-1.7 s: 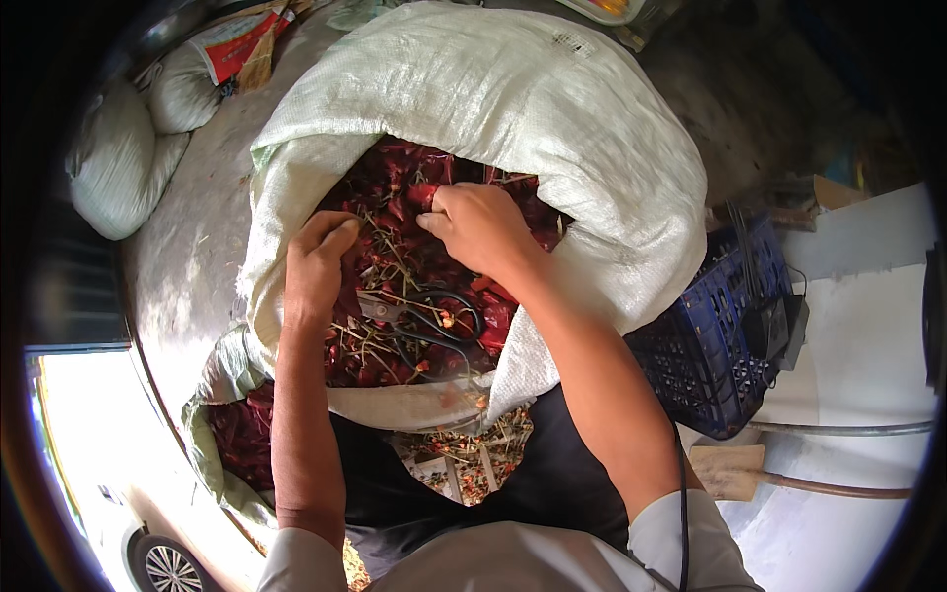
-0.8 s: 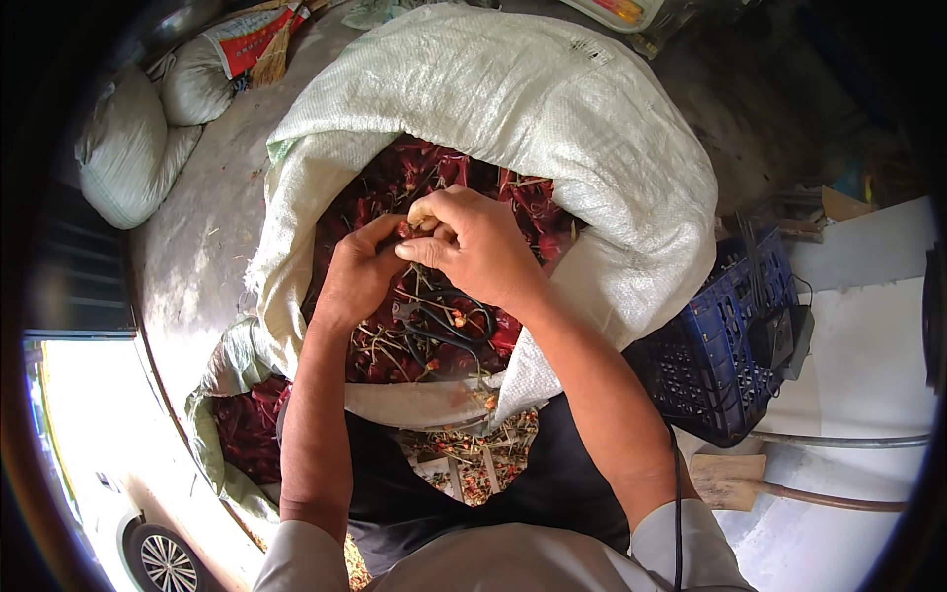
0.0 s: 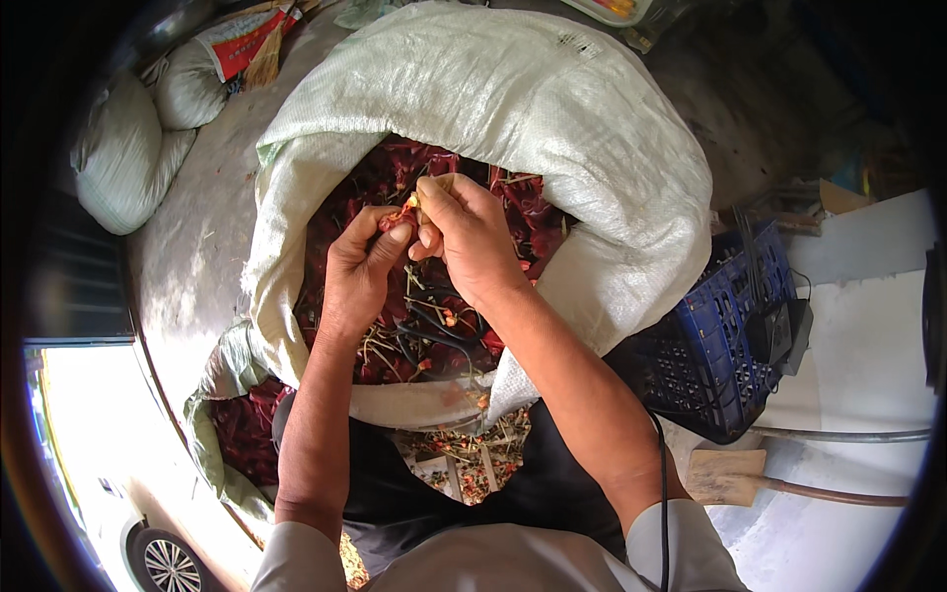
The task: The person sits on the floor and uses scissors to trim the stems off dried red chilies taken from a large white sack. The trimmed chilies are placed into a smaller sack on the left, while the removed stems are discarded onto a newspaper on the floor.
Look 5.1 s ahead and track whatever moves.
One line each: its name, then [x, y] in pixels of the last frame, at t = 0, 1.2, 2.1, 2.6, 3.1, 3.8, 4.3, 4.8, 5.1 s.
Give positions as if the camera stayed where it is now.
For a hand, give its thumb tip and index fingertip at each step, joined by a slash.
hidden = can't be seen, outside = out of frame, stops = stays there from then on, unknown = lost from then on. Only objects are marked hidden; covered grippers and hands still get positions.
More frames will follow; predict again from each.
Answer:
handful of dried red chilies: [395, 226] [348, 240] [369, 237] [364, 240] [373, 239] [375, 249] [351, 263] [363, 315] [229, 401]
left hand: [405, 224]/[410, 216] [373, 225]/[368, 217] [394, 243]/[390, 220] [389, 235]/[391, 217] [404, 241]/[401, 220] [399, 242]/[392, 219] [368, 252]/[367, 241] [376, 315]/[379, 300] [241, 373]/[226, 371]
right hand: [425, 179]/[413, 199] [446, 229]/[436, 215] [392, 232]/[395, 225] [396, 218]/[406, 214] [398, 217]/[411, 220] [402, 214]/[414, 223] [399, 204]/[392, 225] [407, 196]/[397, 217] [392, 237]/[387, 244]

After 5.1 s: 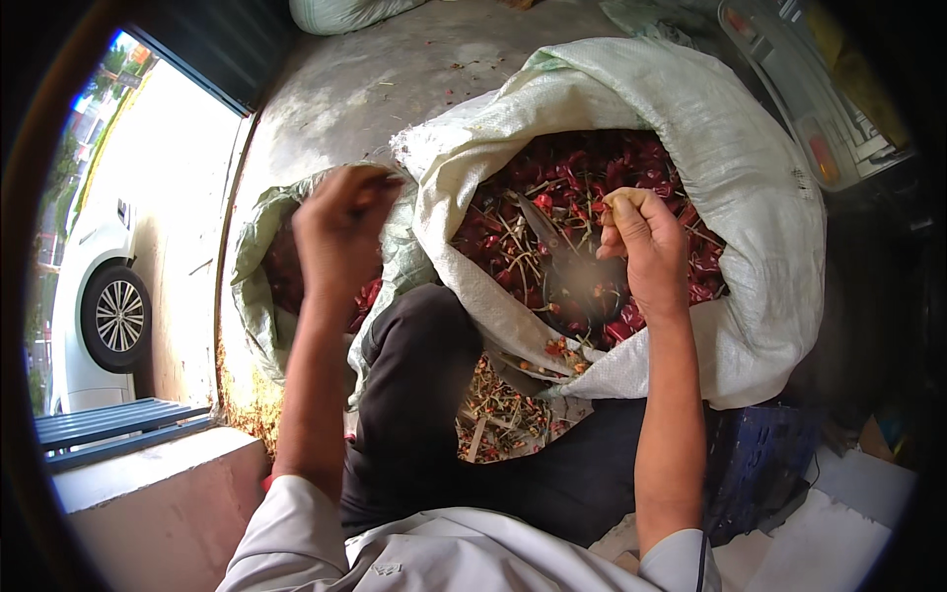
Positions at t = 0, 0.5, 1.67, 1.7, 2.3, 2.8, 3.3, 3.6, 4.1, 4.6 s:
black-handled metal scissors: [564, 260] [564, 260] [524, 168] [520, 169] [508, 163] stops
bunch of chili stems: hidden [537, 257] [537, 257] [537, 252] [570, 234] [625, 208] hidden hidden hidden hidden
handful of dried red chilies: hidden hidden hidden hidden hidden hidden hidden hidden [617, 204] [627, 232]
left hand: [397, 192]/[386, 179] [476, 260]/[483, 220] [480, 197]/[517, 194] [479, 194]/[513, 191] [515, 207]/[531, 188] [599, 232]/[599, 205] [563, 159]/[570, 166] [593, 156]/[590, 165] [614, 216]/[615, 202] [619, 245]/[619, 234]
right hand: [617, 198]/[604, 200] [620, 196]/[614, 196] [561, 247]/[567, 244] [537, 254]/[550, 253] [582, 250]/[583, 239] [618, 198]/[620, 190] [561, 282]/[573, 280] [577, 239]/[595, 256] [630, 224]/[638, 226] [650, 223]/[650, 233]

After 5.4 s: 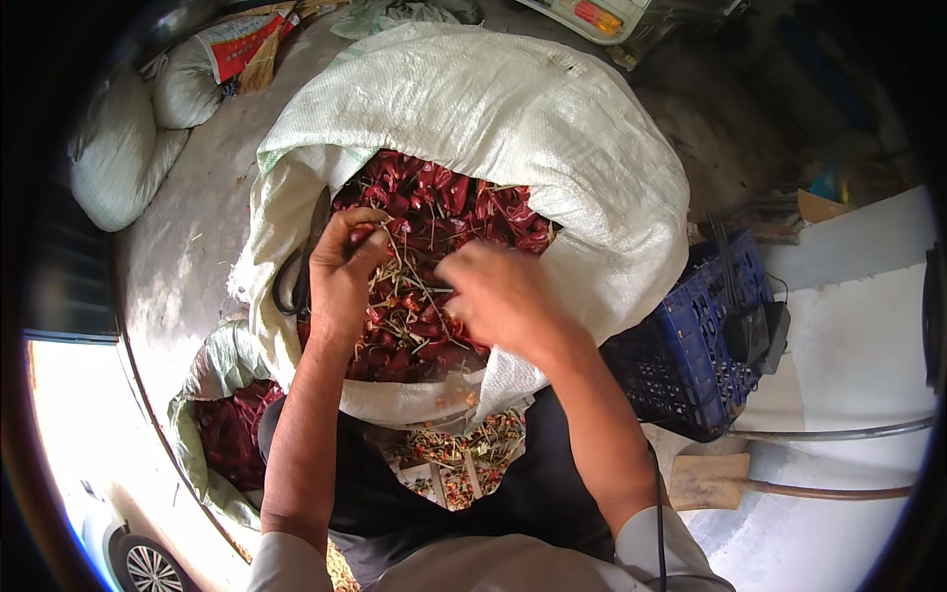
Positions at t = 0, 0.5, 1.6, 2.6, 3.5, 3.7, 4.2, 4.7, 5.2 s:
handful of dried red chilies: [361, 237] [355, 240] [337, 262] [404, 243] [400, 260] [403, 259] [388, 256] [388, 261] [397, 262]
left hand: [383, 237]/[383, 222] [377, 227]/[377, 226] [329, 210]/[329, 213] [407, 238]/[405, 226] [403, 239]/[413, 234] [405, 241]/[411, 237] [385, 238]/[393, 227] [385, 234]/[394, 243] [392, 232]/[398, 241]
right hand: [456, 299]/[456, 283] [426, 238]/[417, 229] [413, 288]/[424, 271] [430, 232]/[445, 231] [412, 223]/[428, 221] [427, 204]/[431, 224] [401, 240]/[416, 240] [403, 242]/[409, 245] [407, 231]/[405, 237]

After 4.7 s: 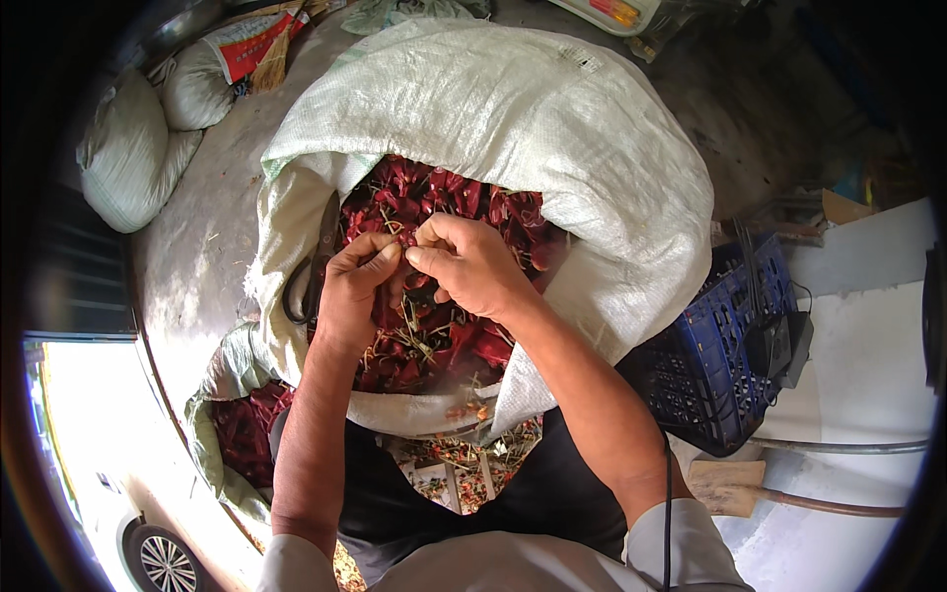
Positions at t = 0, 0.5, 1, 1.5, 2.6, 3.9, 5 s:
black-handled metal scissors: [314, 266] [314, 266] [314, 266] [314, 266] [314, 266] hidden [373, 245]
handful of dried red chilies: [397, 272] [405, 273] [414, 266] [407, 264] [377, 303] [310, 284] [329, 280]
left hand: [393, 244]/[403, 253] [399, 242]/[407, 250] [412, 252]/[415, 232] [400, 238]/[403, 235] [364, 252]/[384, 241] [291, 235]/[300, 227] [320, 231]/[325, 228]
right hand: [411, 252]/[417, 255] [415, 241]/[413, 247] [428, 230]/[424, 241] [411, 225]/[415, 242] [381, 254]/[394, 265] [320, 277]/[344, 260] [376, 337]/[405, 222]

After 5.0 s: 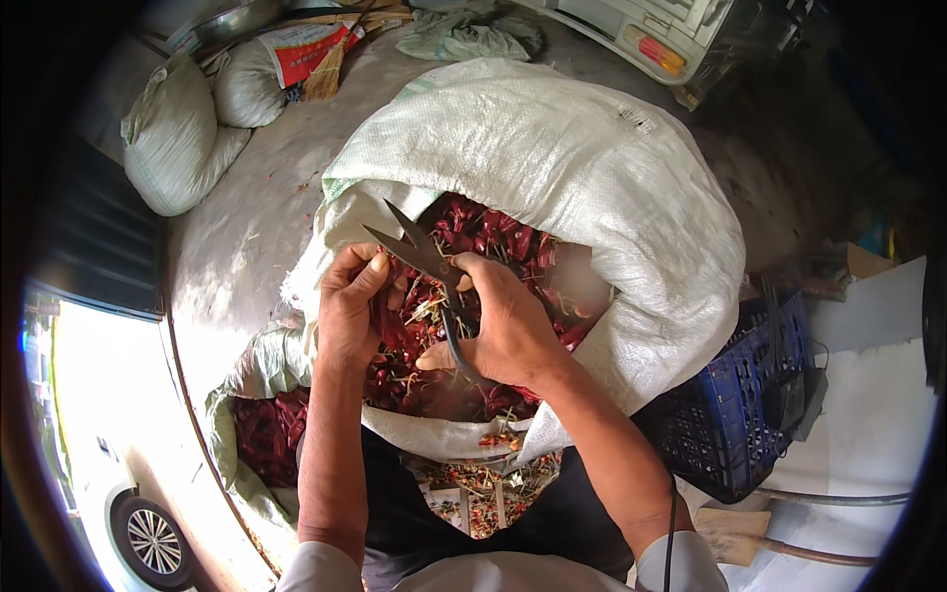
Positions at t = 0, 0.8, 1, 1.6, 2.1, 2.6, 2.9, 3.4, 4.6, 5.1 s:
black-handled metal scissors: [441, 281] [437, 294] [433, 290] [407, 314] [436, 348] stops
handful of dried red chilies: [385, 303] [386, 307] [385, 307] [356, 301] [389, 321] [417, 294] [415, 287] [420, 287] [439, 279] [365, 301]
left hand: [381, 255]/[385, 253] [388, 272]/[393, 263] [388, 273]/[395, 262] [335, 262]/[340, 247] [390, 262]/[389, 277] [442, 288]/[442, 280] [417, 275]/[427, 259] [430, 286]/[432, 277] [451, 282]/[447, 258] [357, 263]/[357, 261]
right hand: [425, 363]/[464, 258] [427, 346]/[455, 279] [427, 330]/[450, 276] [435, 335]/[426, 294] [487, 297]/[501, 285] [442, 300]/[451, 287] [449, 278]/[456, 273] [439, 275]/[444, 282] [466, 261]/[474, 264] [443, 306]/[469, 313]

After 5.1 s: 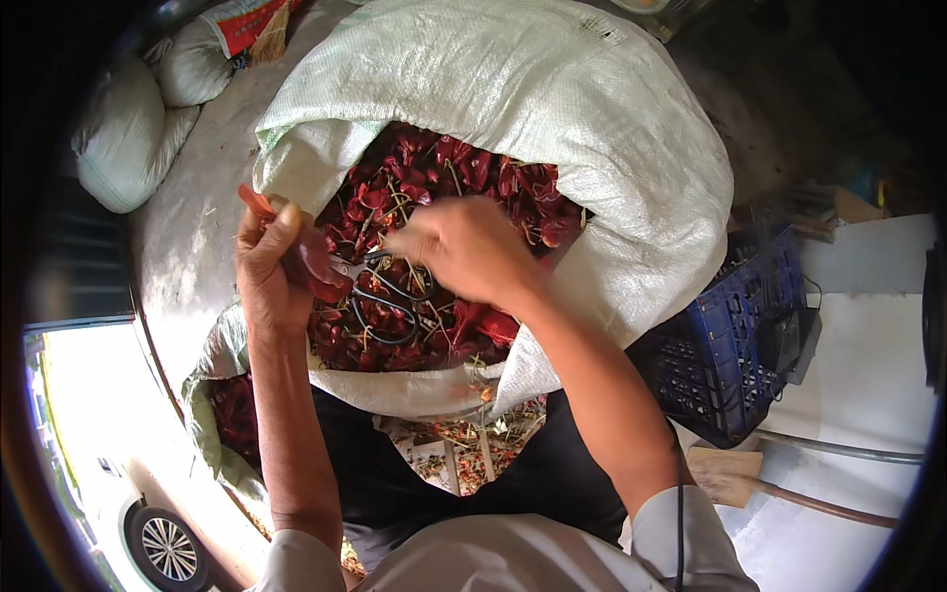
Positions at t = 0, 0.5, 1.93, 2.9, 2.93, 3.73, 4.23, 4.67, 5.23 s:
handful of dried red chilies: [306, 252] [317, 249] [364, 231] [318, 244] [312, 245] [312, 257] [319, 262] [351, 269] [366, 256]
single dried red chili: hidden hidden hidden hidden hidden [431, 172] [430, 175] [428, 198] [393, 228]
left hand: [293, 211]/[293, 210] [323, 206]/[325, 202] [383, 224]/[383, 208] [291, 200]/[306, 200] [288, 201]/[305, 202] [299, 194]/[309, 206] [313, 196]/[328, 212] [366, 209]/[380, 221] [379, 220]/[381, 187]
right hand: [395, 247]/[427, 252] [413, 252]/[415, 229] [396, 210]/[413, 209] [412, 238]/[437, 240] [420, 224]/[439, 222] [440, 211]/[420, 175] [435, 209]/[431, 194] [423, 215]/[436, 193] [396, 251]/[402, 213]

